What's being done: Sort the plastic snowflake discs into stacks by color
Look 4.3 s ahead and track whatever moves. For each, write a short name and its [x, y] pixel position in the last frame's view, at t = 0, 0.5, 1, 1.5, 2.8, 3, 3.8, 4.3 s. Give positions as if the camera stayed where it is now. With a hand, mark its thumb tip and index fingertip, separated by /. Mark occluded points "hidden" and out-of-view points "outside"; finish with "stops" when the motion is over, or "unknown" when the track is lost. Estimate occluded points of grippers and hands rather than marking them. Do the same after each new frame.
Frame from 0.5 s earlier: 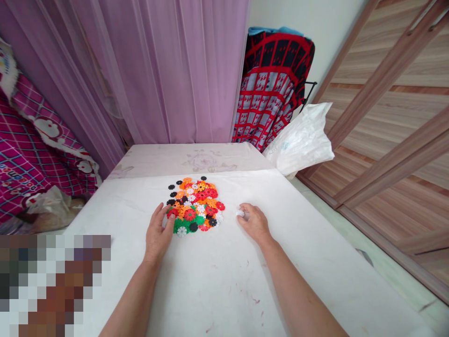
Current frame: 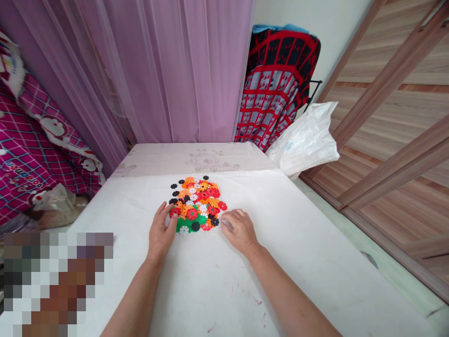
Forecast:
white snowflake disc: hidden [216, 225] [224, 218] [243, 213] hidden hidden hidden hidden
white snowflake disc: hidden hidden hidden [221, 218] [248, 211] [244, 212] hidden hidden
right hand: [224, 223]/[221, 221] [221, 228]/[217, 222] [228, 223]/[225, 214] [243, 217]/[243, 207] [248, 215]/[248, 210] [248, 216]/[248, 211] [235, 213]/[233, 207] [227, 208]/[227, 203]

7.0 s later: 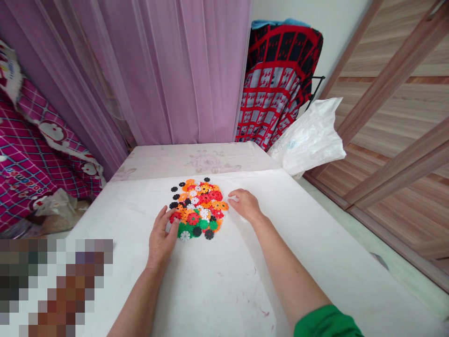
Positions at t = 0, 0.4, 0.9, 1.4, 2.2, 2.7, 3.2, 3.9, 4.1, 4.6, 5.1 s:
red snowflake disc: [217, 196] [214, 195] [248, 197] [243, 203] [243, 204] [243, 204] hidden hidden hidden hidden hidden
red snowflake disc: hidden hidden [218, 196] [218, 196] [218, 196] [248, 194] [243, 203] stops
orange snowflake disc: [223, 206] [223, 206] [223, 206] [223, 206] [223, 206] [223, 206] [223, 206] [223, 206] [223, 206] [223, 206] [261, 200]
right hand: [230, 200]/[228, 198] [212, 200]/[209, 193] [247, 201]/[245, 196] [243, 208]/[239, 204] [215, 199]/[218, 194] [244, 198]/[242, 194] [242, 207]/[240, 201] [242, 209]/[238, 202] [236, 206]/[235, 198] [223, 211]/[222, 206] [260, 202]/[260, 200]

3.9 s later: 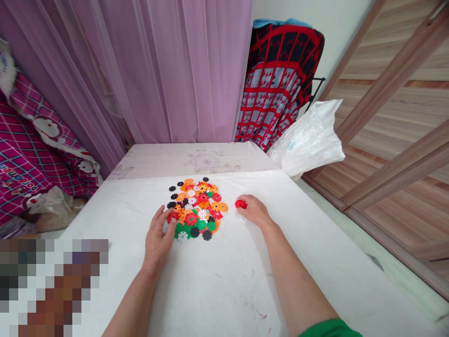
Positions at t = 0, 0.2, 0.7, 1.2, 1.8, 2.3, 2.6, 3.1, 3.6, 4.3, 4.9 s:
orange snowflake disc: [222, 207] [222, 207] [222, 206] [260, 200] [236, 191] [255, 200] [252, 226] [230, 225] [230, 227] [230, 227] hidden
orange snowflake disc: hidden hidden hidden hidden hidden hidden hidden [216, 206] [217, 203] [232, 222] [230, 225]
right hand: [240, 209]/[237, 202] [235, 205]/[234, 198] [222, 211]/[220, 205] [259, 202]/[259, 200] [236, 192]/[235, 190] [254, 202]/[254, 200] [253, 230]/[252, 229] [231, 230]/[229, 230] [214, 206]/[217, 202] [234, 228]/[230, 215] [231, 230]/[228, 223]

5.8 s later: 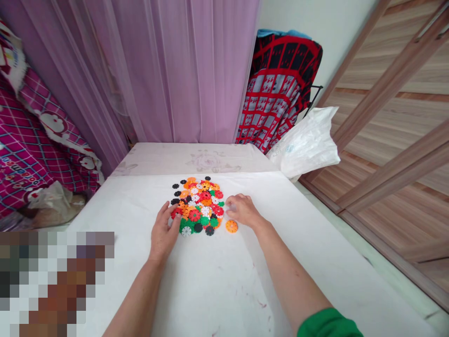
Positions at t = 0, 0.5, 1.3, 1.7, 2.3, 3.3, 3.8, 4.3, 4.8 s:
white snowflake disc: [227, 207] [246, 213] [245, 214] hidden hidden hidden [244, 215] stops
small green snowflake disc: hidden [214, 222] [214, 222] [214, 222] [214, 222] [226, 184] stops
black snowflake disc: [210, 230] [210, 230] [210, 230] [210, 230] [210, 230] [210, 230] [211, 235] [230, 201] [236, 181]
right hand: [230, 211]/[227, 206] [248, 216]/[245, 209] [245, 218]/[241, 211] [228, 219]/[224, 218] [216, 226]/[213, 220] [224, 214]/[223, 218] [212, 236]/[215, 234] [229, 205]/[232, 205] [235, 184]/[235, 185]

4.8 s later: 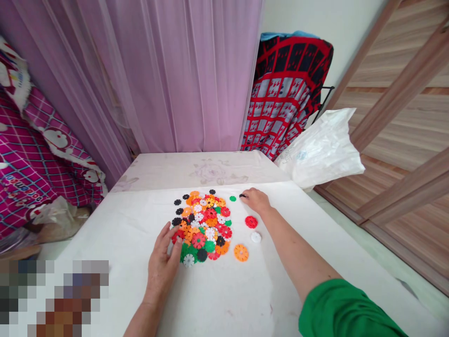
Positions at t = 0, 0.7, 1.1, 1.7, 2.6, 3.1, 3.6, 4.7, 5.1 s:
red snowflake disc: [199, 241] [199, 241] [199, 241] [199, 241] [201, 250] [202, 252] [205, 270] [250, 219] [250, 220]
left hand: [178, 239]/[178, 229] [176, 236]/[178, 227] [175, 250]/[169, 236] [174, 278]/[165, 258] [187, 265]/[179, 244] [187, 259]/[179, 241] stops
right hand: [242, 197]/[242, 197] [270, 220]/[264, 217] [270, 246]/[263, 241] [272, 270]/[260, 263] [200, 248]/[198, 242] [202, 246]/[201, 242] [202, 272]/[206, 266] [251, 220]/[251, 218] [249, 222]/[249, 220]

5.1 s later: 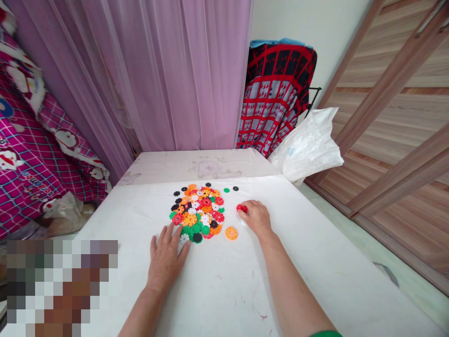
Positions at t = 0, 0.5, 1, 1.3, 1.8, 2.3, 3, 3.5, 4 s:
red snowflake disc: [219, 217] [219, 217] [220, 216] [220, 224] [221, 224] [222, 222] [242, 207] stops
right hand: [241, 210]/[241, 208] [224, 216]/[223, 217] [220, 220]/[222, 215] [220, 219]/[221, 217] [218, 230]/[217, 219] [222, 225]/[221, 217] [242, 210]/[240, 206] [227, 218]/[224, 218] [222, 224]/[219, 216]

